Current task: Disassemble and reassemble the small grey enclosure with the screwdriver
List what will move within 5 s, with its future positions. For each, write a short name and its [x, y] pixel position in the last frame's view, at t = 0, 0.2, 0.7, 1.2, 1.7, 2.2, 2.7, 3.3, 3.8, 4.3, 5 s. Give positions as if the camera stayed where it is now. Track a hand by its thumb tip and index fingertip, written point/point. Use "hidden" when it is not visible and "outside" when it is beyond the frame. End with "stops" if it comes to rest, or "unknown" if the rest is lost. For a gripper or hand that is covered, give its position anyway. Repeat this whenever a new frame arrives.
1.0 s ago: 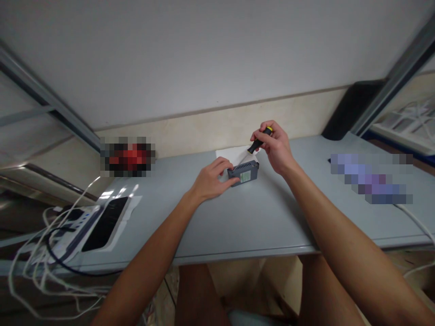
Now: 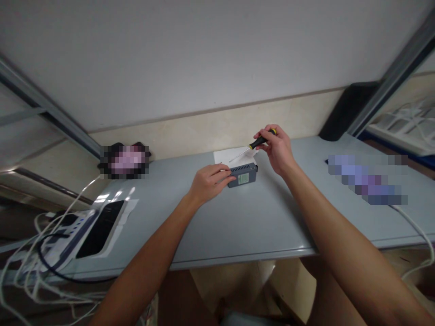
small grey enclosure: [241, 175] [242, 174] [242, 175] [243, 175] [236, 176] stops
black and yellow screwdriver: [253, 146] [252, 146] [248, 148] [241, 154] [255, 145] [259, 149] [257, 152] [256, 152] [256, 152] [257, 152] [262, 149]
left hand: [234, 178]/[231, 177] [233, 177]/[230, 177] [232, 177]/[230, 177] [229, 174]/[231, 178] [228, 176]/[233, 173] [235, 174]/[236, 171] [236, 174]/[238, 170] [237, 174]/[239, 168] [238, 175]/[240, 169] [237, 175]/[241, 171] [238, 175]/[244, 170]
right hand: [259, 131]/[265, 132] [258, 133]/[263, 136] [253, 137]/[256, 141] [241, 148]/[245, 149] [260, 134]/[263, 136] [264, 134]/[267, 134] [262, 139]/[263, 138] [261, 138]/[263, 138] [260, 140]/[262, 139] [261, 139]/[264, 138] [268, 135]/[270, 136]

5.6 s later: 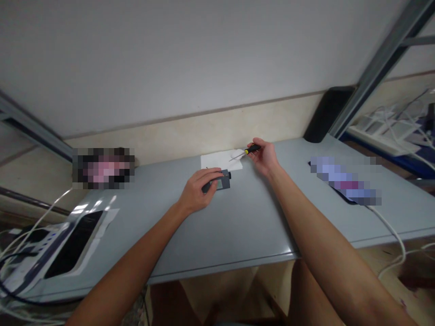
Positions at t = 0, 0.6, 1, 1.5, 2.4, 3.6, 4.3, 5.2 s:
small grey enclosure: [217, 181] [215, 182] [218, 180] [226, 184] [227, 186] [224, 180] stops
black and yellow screwdriver: [247, 151] [237, 153] [240, 152] [241, 154] [228, 160] [231, 154] [232, 158] [231, 159]
left hand: [217, 181]/[224, 177] [209, 184]/[218, 175] [210, 180]/[215, 172] [216, 178]/[219, 176] [225, 201]/[227, 180] [218, 178]/[218, 180] [219, 183]/[211, 175] [214, 181]/[209, 175]
right hand: [252, 139]/[255, 141] [241, 141]/[245, 143] [247, 139]/[248, 143] [246, 143]/[247, 146] [229, 151]/[234, 152] [235, 146]/[238, 147] [236, 148]/[239, 150] [236, 149]/[238, 151]

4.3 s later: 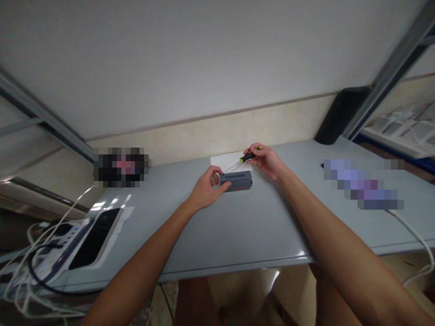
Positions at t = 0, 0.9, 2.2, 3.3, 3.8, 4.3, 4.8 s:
black and yellow screwdriver: [243, 159] [242, 160] [242, 161] [243, 160] [238, 160] [238, 159] [253, 155]
right hand: [248, 149]/[250, 151] [247, 150]/[249, 152] [246, 150]/[248, 151] [247, 149]/[249, 151] [239, 153]/[243, 154] [241, 151]/[244, 152] [260, 146]/[261, 142]

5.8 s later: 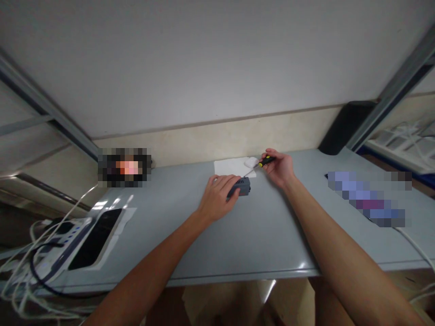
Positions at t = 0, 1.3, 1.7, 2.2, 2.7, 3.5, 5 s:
black and yellow screwdriver: [261, 164] [266, 164] [271, 164] [270, 163] [269, 162] [278, 181] [274, 207]
left hand: [239, 189]/[242, 179] [243, 191]/[251, 179] [241, 191]/[246, 182] [239, 191]/[243, 181] [232, 189]/[236, 177] [210, 198]/[210, 185] [215, 216]/[223, 205]
right hand: [268, 155]/[270, 149] [272, 155]/[275, 153] [277, 157]/[280, 155] [274, 154]/[278, 156] [274, 154]/[276, 157] [291, 170]/[287, 174] [280, 207]/[281, 207]

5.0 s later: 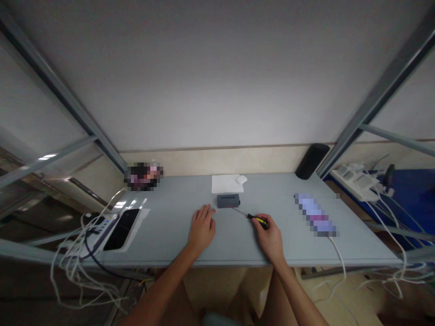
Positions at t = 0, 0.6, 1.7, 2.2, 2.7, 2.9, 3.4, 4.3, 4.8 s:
left hand: [209, 220]/[216, 212] [210, 220]/[216, 213] [183, 201]/[184, 194] [153, 188]/[145, 181] unknown

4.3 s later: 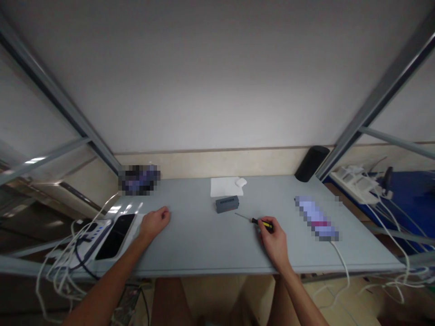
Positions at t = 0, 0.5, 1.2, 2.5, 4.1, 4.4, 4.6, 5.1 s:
left hand: [166, 213]/[167, 216] [186, 233]/[186, 239] [205, 218]/[204, 223] [153, 197]/[150, 194] [159, 207]/[158, 210] [159, 208]/[157, 212] [158, 209]/[157, 212] [159, 212]/[157, 215]

